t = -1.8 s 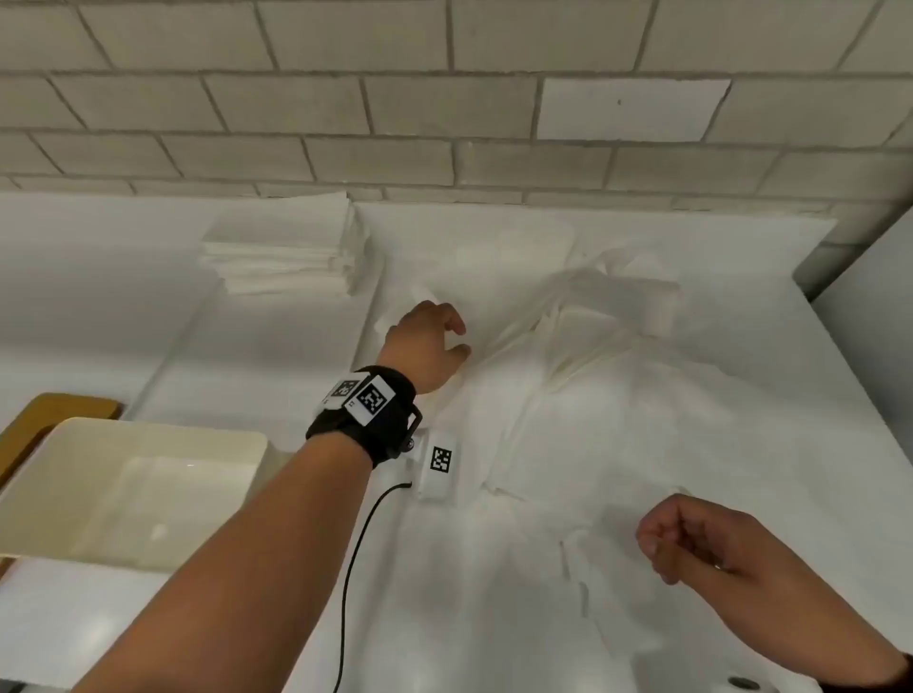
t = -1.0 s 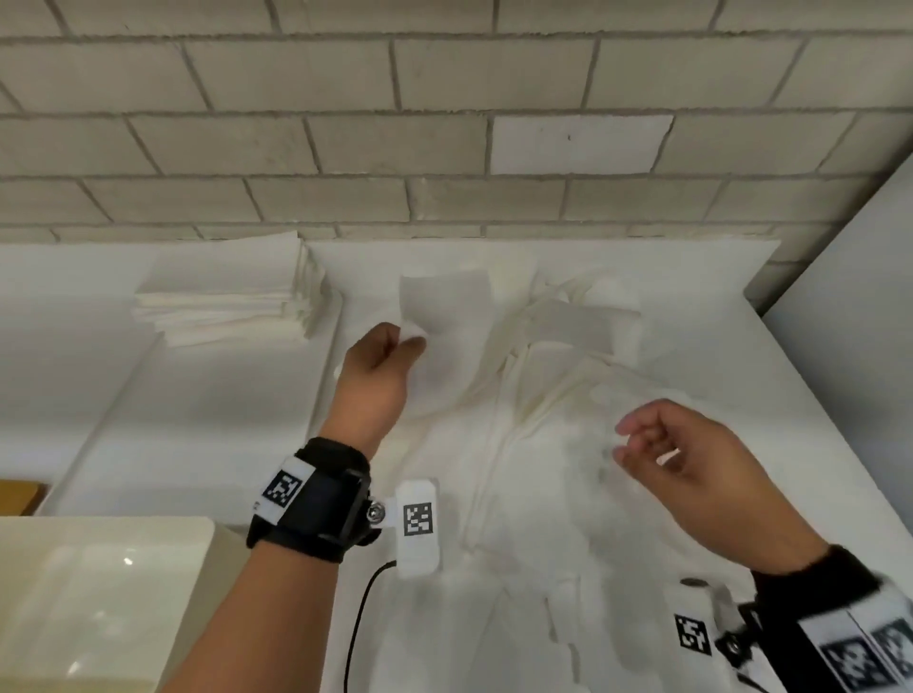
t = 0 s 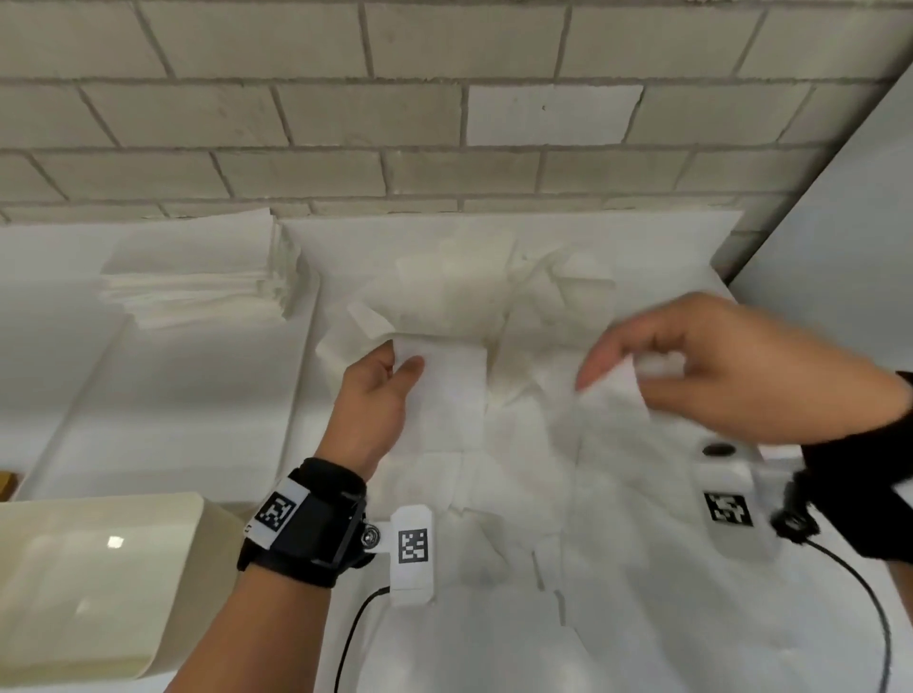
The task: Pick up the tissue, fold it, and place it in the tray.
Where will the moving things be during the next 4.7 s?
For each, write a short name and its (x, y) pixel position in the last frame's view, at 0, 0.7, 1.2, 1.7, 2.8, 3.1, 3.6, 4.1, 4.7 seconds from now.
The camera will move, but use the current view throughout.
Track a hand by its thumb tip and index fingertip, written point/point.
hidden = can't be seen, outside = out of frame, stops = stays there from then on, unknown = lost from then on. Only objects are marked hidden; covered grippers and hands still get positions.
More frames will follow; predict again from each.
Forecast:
white paper tissue: (439, 407) (501, 483) (539, 461) (495, 444) (545, 379) (531, 401) (527, 339) (476, 327) (511, 358)
left hand: (416, 358)/(438, 347) (461, 390)/(496, 399) (541, 422)/(536, 397) (481, 418)/(500, 412) (491, 387)/(508, 388) (488, 368)/(517, 369) (541, 378)/(521, 345) (456, 324)/(433, 298) (464, 364)/(452, 344)
right hand: (618, 385)/(580, 401) (508, 378)/(534, 388) (516, 375)/(566, 363) (629, 559)/(626, 510) (594, 352)/(568, 331) (553, 371)/(552, 380) (535, 394)/(537, 380) (559, 378)/(554, 368) (570, 357)/(577, 338)

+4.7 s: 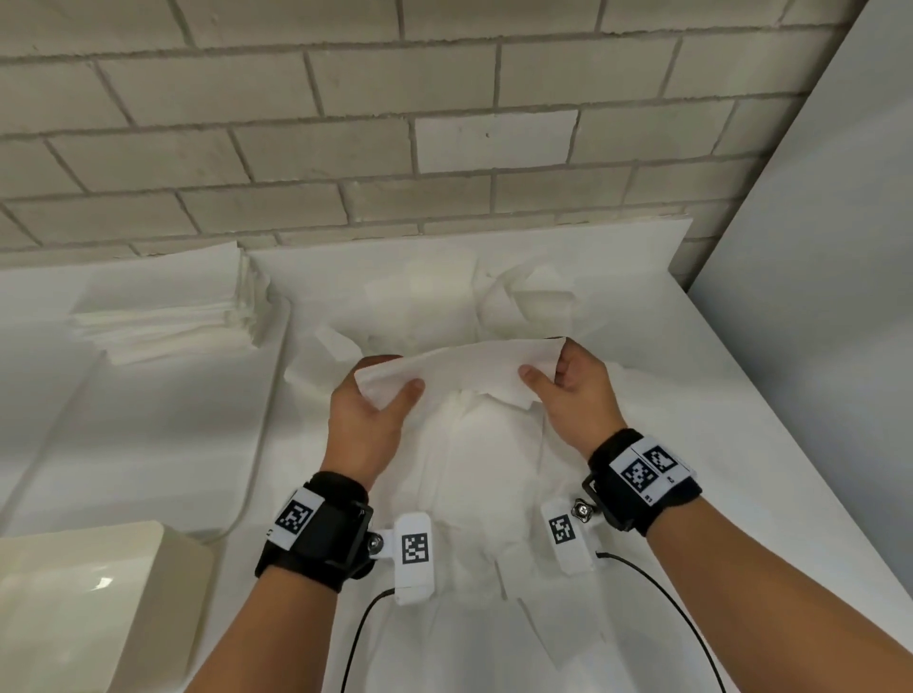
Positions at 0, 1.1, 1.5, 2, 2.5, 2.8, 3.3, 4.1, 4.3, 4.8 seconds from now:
white paper tissue: (464, 372) (479, 351) (480, 382) (474, 364) (479, 355) (454, 365) (205, 521) outside outside hidden
left hand: (418, 380)/(405, 362) (399, 367)/(415, 340) (420, 405)/(442, 404) (422, 387)/(444, 384) (418, 369)/(429, 352) (379, 375)/(385, 358) (108, 516)/(111, 508) outside outside (105, 517)/(123, 501)
right hand: (521, 368)/(526, 349) (554, 371)/(548, 328) (540, 393)/(534, 391) (529, 377)/(520, 375) (543, 357)/(541, 342) (517, 356)/(523, 337) (302, 488)/(300, 479) (46, 625)/(69, 603) outside/(61, 609) (222, 507)/(224, 504)

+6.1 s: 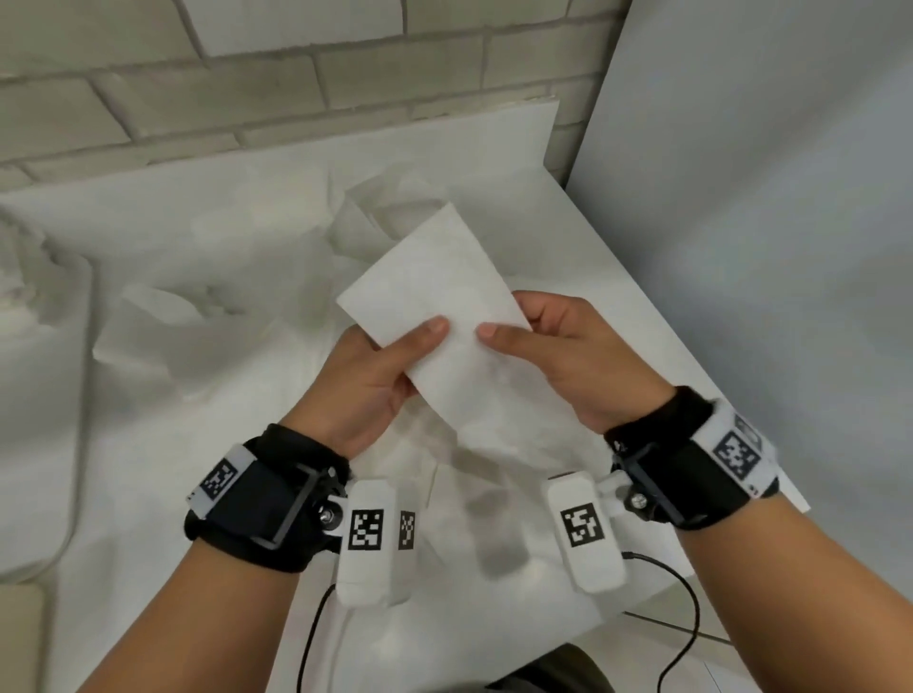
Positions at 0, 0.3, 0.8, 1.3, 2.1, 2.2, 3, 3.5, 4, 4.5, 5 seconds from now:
white paper tissue: (454, 332) (371, 342) (311, 413) (354, 433) (362, 421) (364, 417) (354, 410) (346, 409) (327, 412) (323, 421) (335, 402)
left hand: (441, 316)/(451, 299) (312, 298)/(321, 276) (276, 354)/(283, 349) (320, 391)/(333, 378) (317, 355)/(349, 363) (319, 348)/(354, 357) (302, 356)/(329, 360) (282, 367)/(301, 360) (310, 376)/(308, 358) (277, 370)/(298, 363) (299, 340)/(326, 334)
right hand: (484, 329)/(475, 331) (456, 428)/(458, 385) (446, 496)/(498, 401) (506, 416)/(528, 432) (484, 322)/(507, 332) (490, 295)/(509, 309) (408, 274)/(429, 306) (355, 368)/(392, 395) (342, 377)/(383, 402) (466, 333)/(459, 301) (380, 422)/(372, 419)

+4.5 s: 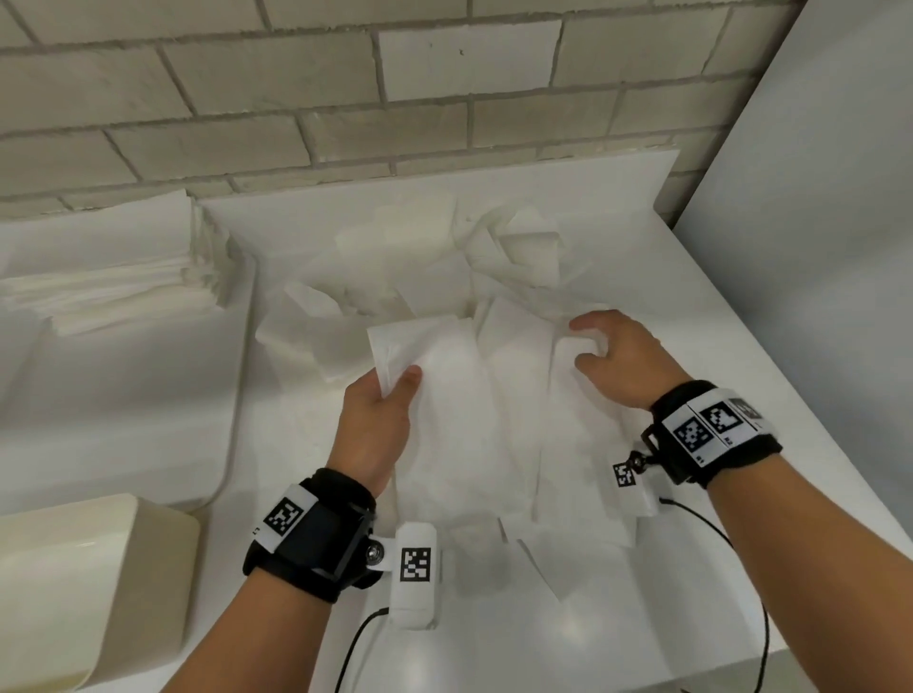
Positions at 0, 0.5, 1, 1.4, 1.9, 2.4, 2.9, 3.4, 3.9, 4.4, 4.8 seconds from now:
white paper tissue: (445, 417) (464, 400) (475, 412) (469, 301) (444, 292) (459, 302) (457, 304) (455, 280) (463, 308) (239, 407) outside
left hand: (413, 366)/(431, 362) (441, 341)/(464, 339) (466, 340)/(485, 360) (471, 308)/(446, 284) (481, 320)/(427, 284) (394, 327)/(376, 301) (402, 309)/(392, 290) (388, 296)/(350, 229) (386, 341)/(412, 307) (129, 418)/(123, 390) outside
right hand: (577, 357)/(571, 326) (530, 418)/(521, 415) (450, 329)/(460, 332) (480, 347)/(462, 319) (447, 359)/(437, 330) (505, 304)/(515, 291) (510, 307)/(518, 284) (519, 282)/(555, 264) (535, 305)/(528, 287) (355, 387)/(353, 367) (9, 609)/(18, 553)

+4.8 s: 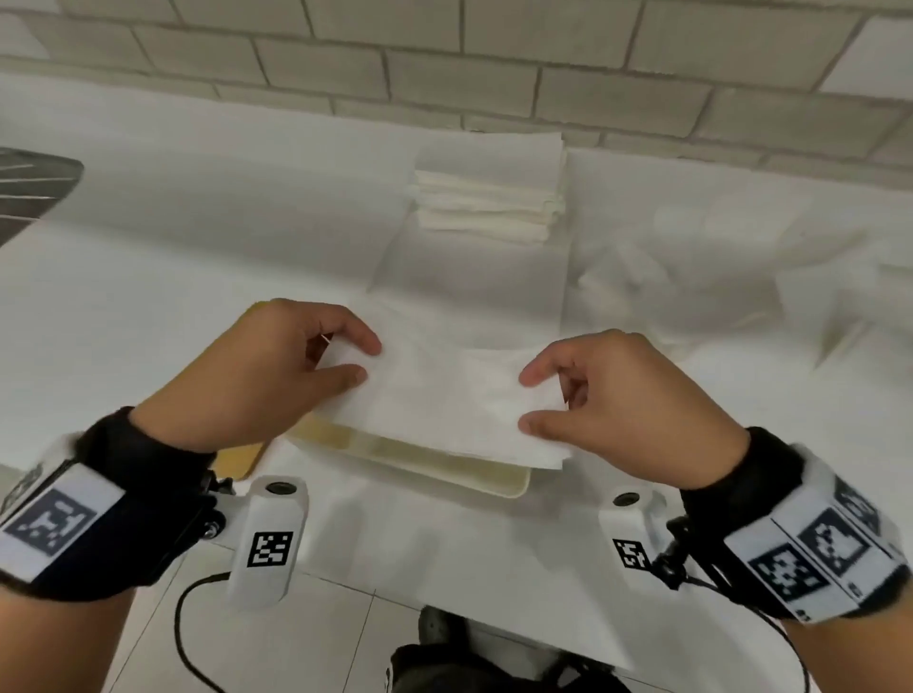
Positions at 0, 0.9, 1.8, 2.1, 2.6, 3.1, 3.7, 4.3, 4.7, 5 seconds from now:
white paper tissue: (445, 393) (504, 421) stops
white paper tissue: hidden hidden (727, 398) (712, 387) (687, 351) (823, 386) (838, 289) (896, 273) (867, 278) (830, 294)
left hand: (364, 371)/(380, 360) (612, 294)/(611, 287) (737, 378)/(700, 378) (717, 377)/(709, 374) (676, 325)/(690, 320) (821, 299)/(844, 311) (859, 271)/(857, 257) outside (794, 275)/(783, 243) (785, 295)/(760, 255)
right hand: (518, 416)/(519, 378) (595, 348)/(601, 356) (886, 403)/(887, 407) (842, 309)/(833, 268) (834, 276)/(817, 273) (895, 320)/outside (860, 339)/(855, 286) (851, 333)/(858, 307) outside outside

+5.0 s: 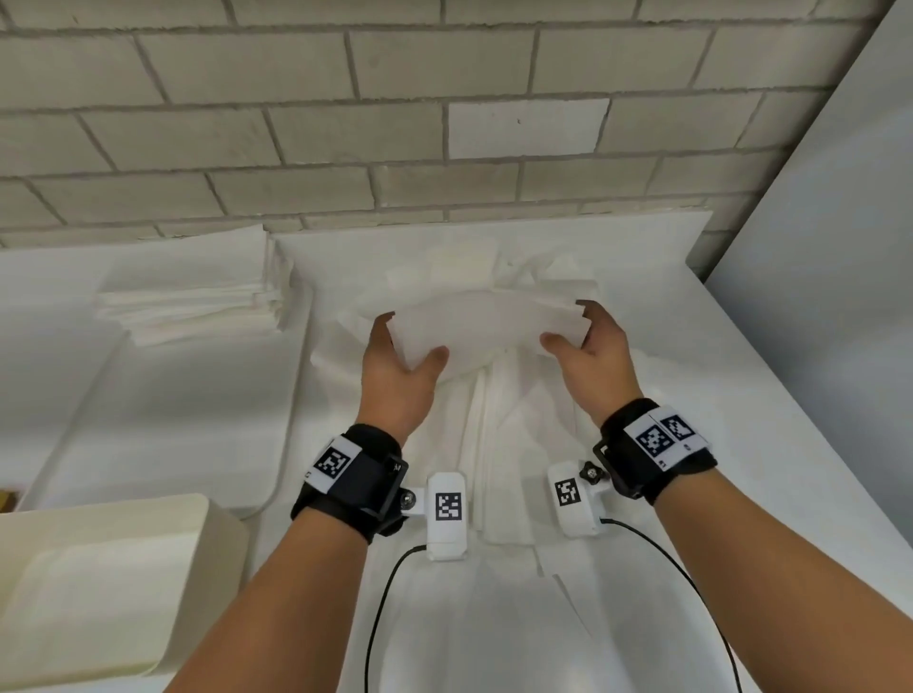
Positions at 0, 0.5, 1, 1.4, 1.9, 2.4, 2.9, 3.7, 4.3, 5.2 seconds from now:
white paper tissue: (488, 329) (492, 303) (504, 331) (477, 354) (139, 527) (18, 619) (111, 605) stops
white paper tissue: hidden hidden hidden hidden hidden hidden hidden (548, 422) (521, 400) (514, 417)
left hand: (439, 344)/(413, 313) (411, 321)/(404, 256) (437, 340)/(453, 333) (425, 368)/(418, 337) (32, 523)/(30, 508) outside (83, 439)/(98, 421) (524, 402)/(512, 410) (491, 371)/(500, 380) (480, 372)/(483, 381)
right hand: (544, 333)/(554, 310) (560, 308)/(596, 298) (566, 328)/(560, 315) (536, 349)/(546, 341) (221, 524)/(226, 498) (73, 594)/(115, 588) (149, 452)/(168, 456) (624, 365)/(614, 373) (546, 374)/(549, 383) (564, 360)/(581, 371)

